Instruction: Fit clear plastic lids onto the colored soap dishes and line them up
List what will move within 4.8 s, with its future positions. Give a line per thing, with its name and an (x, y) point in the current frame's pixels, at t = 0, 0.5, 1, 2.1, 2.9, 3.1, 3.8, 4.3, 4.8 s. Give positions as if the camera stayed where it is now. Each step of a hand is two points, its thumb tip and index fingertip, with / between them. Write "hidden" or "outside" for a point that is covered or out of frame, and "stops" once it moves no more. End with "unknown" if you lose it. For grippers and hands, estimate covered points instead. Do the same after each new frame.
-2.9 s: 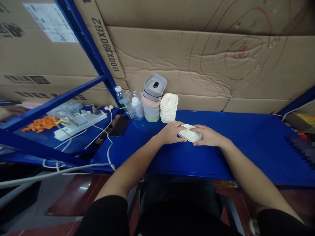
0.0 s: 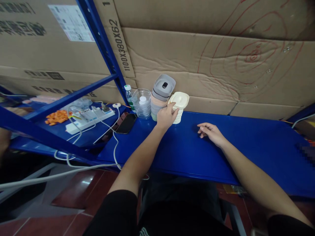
cream soap dish base: (179, 100) (181, 101) (178, 100) (179, 100) (179, 101) (179, 101) (197, 92) (195, 119) (192, 133)
left hand: (177, 109)/(174, 104) (180, 111)/(179, 104) (178, 110)/(176, 105) (178, 110)/(173, 103) (189, 137)/(188, 130) (188, 138)/(188, 130) (187, 138)/(187, 129) (193, 135)/(190, 116) (184, 143)/(192, 126)
right hand: (199, 127)/(197, 127) (200, 126)/(198, 123) (198, 127)/(197, 124) (199, 127)/(197, 125) (195, 126)/(195, 118) (190, 114)/(189, 104) (201, 101)/(203, 100) (199, 124)/(200, 127) (201, 131)/(199, 127)

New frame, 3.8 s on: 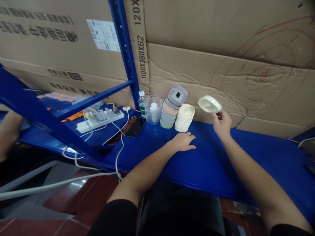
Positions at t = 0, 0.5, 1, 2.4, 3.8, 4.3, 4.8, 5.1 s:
cream soap dish base: (210, 104) (207, 130) (202, 143) (207, 147) (207, 147) (207, 147) hidden hidden
gray soap dish: (178, 94) (178, 94) (178, 94) (200, 107) (198, 139) (197, 143) stops
left hand: (195, 148)/(194, 138) (202, 145)/(200, 126) (192, 153)/(200, 136) (189, 116)/(187, 115) (188, 135)/(185, 134) (188, 138)/(184, 141) (181, 120)/(175, 126) (157, 110)/(150, 106)
right hand: (212, 113)/(213, 113) (209, 135)/(210, 138) (209, 142)/(207, 138) (211, 139)/(222, 122) (207, 137)/(205, 135) (205, 140)/(204, 142) stops

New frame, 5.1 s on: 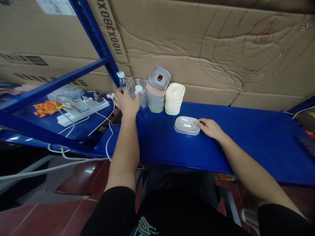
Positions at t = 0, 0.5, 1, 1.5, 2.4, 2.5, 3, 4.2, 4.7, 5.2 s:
gray soap dish: (187, 125) (187, 125) (187, 125) (187, 125) (188, 126) (188, 126) (188, 126) (256, 116) (252, 115) (252, 115)
clear plastic lid: (137, 88) (136, 83) (135, 71) (191, 119) (188, 122) (188, 122) (189, 122) (257, 113) (254, 112) (254, 112)
cream soap dish base: (176, 91) (176, 91) (176, 91) (176, 91) (176, 91) (176, 91) (176, 91) (176, 91) (176, 92) (195, 107)
left hand: (140, 93)/(132, 89) (142, 96)/(128, 85) (134, 92)/(134, 86) (184, 113)/(179, 119) (179, 116)/(176, 123) (180, 115)/(177, 123) (182, 118)/(177, 124) (178, 110)/(177, 102) (176, 104)/(174, 98) (185, 120)/(184, 115)
right hand: (195, 122)/(196, 125) (195, 123)/(195, 124) (196, 121)/(197, 118) (202, 117)/(201, 119) (195, 117)/(195, 118) (196, 117)/(195, 120) (195, 119)/(196, 114) (228, 109)/(234, 102) (202, 120)/(201, 113) (214, 108)/(209, 105)

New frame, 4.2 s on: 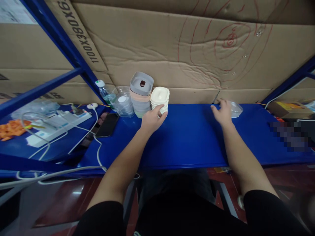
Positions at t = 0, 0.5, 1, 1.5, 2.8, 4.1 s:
cream soap dish base: (160, 96) (160, 96) (180, 108) (181, 131) stops
gray soap dish: (142, 83) (142, 83) (142, 83) (142, 83) (181, 112) (181, 127)
left hand: (165, 113)/(163, 105) (162, 107)/(160, 102) (173, 123)/(171, 118) (174, 126)/(170, 122) (171, 116)/(168, 117) (173, 123)/(168, 128)
right hand: (212, 107)/(216, 100) (189, 120)/(188, 113) (198, 107)/(194, 105) (188, 124)/(186, 119) (190, 117)/(191, 104) (186, 121)/(193, 129)

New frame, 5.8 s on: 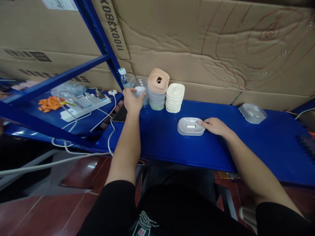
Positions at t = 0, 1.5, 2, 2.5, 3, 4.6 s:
gray soap dish: (191, 127) (191, 127) (191, 127) (192, 127) (192, 126) (238, 109)
clear plastic lid: (138, 88) (197, 113) (193, 119) (192, 123) (192, 122) (239, 106)
left hand: (144, 95)/(136, 90) (185, 107)/(185, 115) (187, 115)/(186, 113) (187, 119)/(181, 125) (186, 118)/(182, 121) (182, 111)/(179, 101)
right hand: (197, 122)/(205, 130) (207, 115)/(205, 118) (202, 115)/(208, 126) (199, 119)/(205, 129) (199, 119)/(208, 130) (237, 113)/(242, 105)

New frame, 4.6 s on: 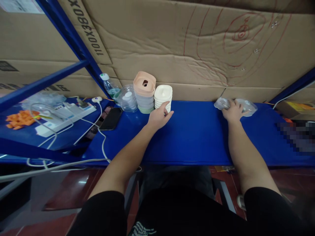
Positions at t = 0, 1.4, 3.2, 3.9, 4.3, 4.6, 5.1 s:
gray soap dish: (224, 105) (239, 108) stops
clear plastic lid: (224, 102) (239, 105) stops
cream soap dish base: (163, 93) (166, 88) (178, 127) (177, 133) (177, 133) (177, 133) (180, 139)
peach soap dish: (145, 83) (145, 83) hidden (183, 119) (180, 123) (179, 126) (180, 129)
left hand: (172, 112)/(168, 102) (166, 106)/(165, 103) unknown

